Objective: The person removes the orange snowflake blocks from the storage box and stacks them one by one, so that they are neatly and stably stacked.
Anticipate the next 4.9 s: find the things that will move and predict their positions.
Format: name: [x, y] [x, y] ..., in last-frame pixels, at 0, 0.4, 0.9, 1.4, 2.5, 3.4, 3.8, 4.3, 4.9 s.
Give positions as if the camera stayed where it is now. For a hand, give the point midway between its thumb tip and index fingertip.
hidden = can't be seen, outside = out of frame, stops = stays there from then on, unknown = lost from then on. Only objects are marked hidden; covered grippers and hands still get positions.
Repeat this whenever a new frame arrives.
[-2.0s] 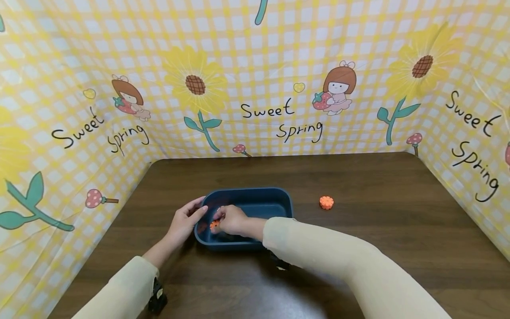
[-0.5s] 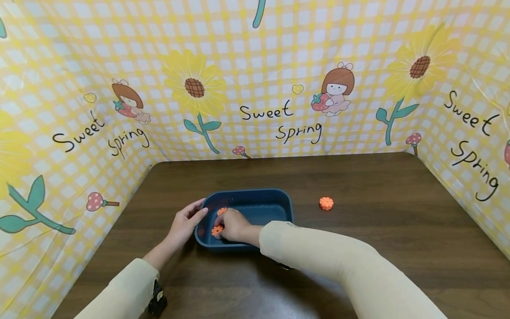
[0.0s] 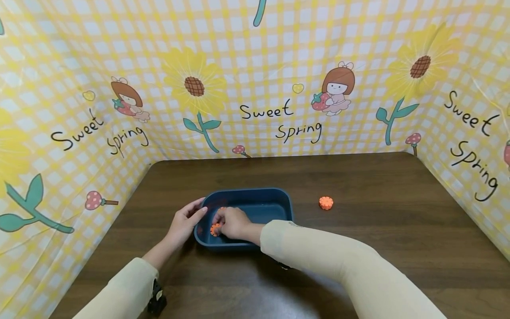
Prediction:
orange snowflake block: [215, 229] [219, 224] [223, 222] [229, 215] [272, 189] [318, 183] [326, 189] [328, 195] [327, 200]
right hand: [206, 227] [210, 221] [212, 219] [219, 213] [262, 188] [306, 184] [314, 189] [317, 194] [317, 198]

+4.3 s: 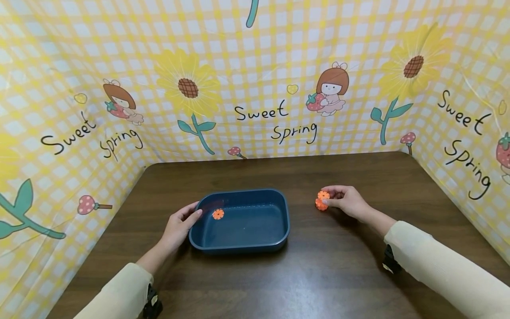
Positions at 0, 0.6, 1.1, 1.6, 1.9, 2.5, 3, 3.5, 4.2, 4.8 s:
right hand: [312, 195] [313, 199] [312, 200] [313, 200] [313, 199] [306, 187] [265, 191] [232, 199] [210, 211] [210, 216]

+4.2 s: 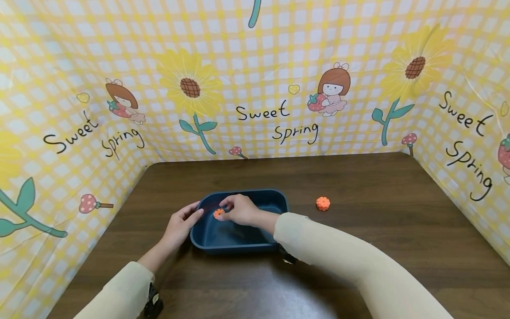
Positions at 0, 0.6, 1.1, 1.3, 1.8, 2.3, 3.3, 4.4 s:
orange snowflake block: [219, 214] [219, 213] [222, 221] [222, 221] [222, 223] [223, 224] [226, 214] [274, 184]
right hand: [211, 211] [211, 215] [212, 221] [212, 220] [213, 221] [213, 223] [216, 213] [264, 184]

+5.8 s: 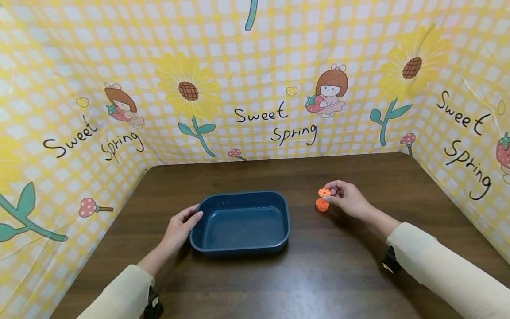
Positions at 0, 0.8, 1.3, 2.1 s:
orange snowflake block: [324, 192] [323, 200] stops

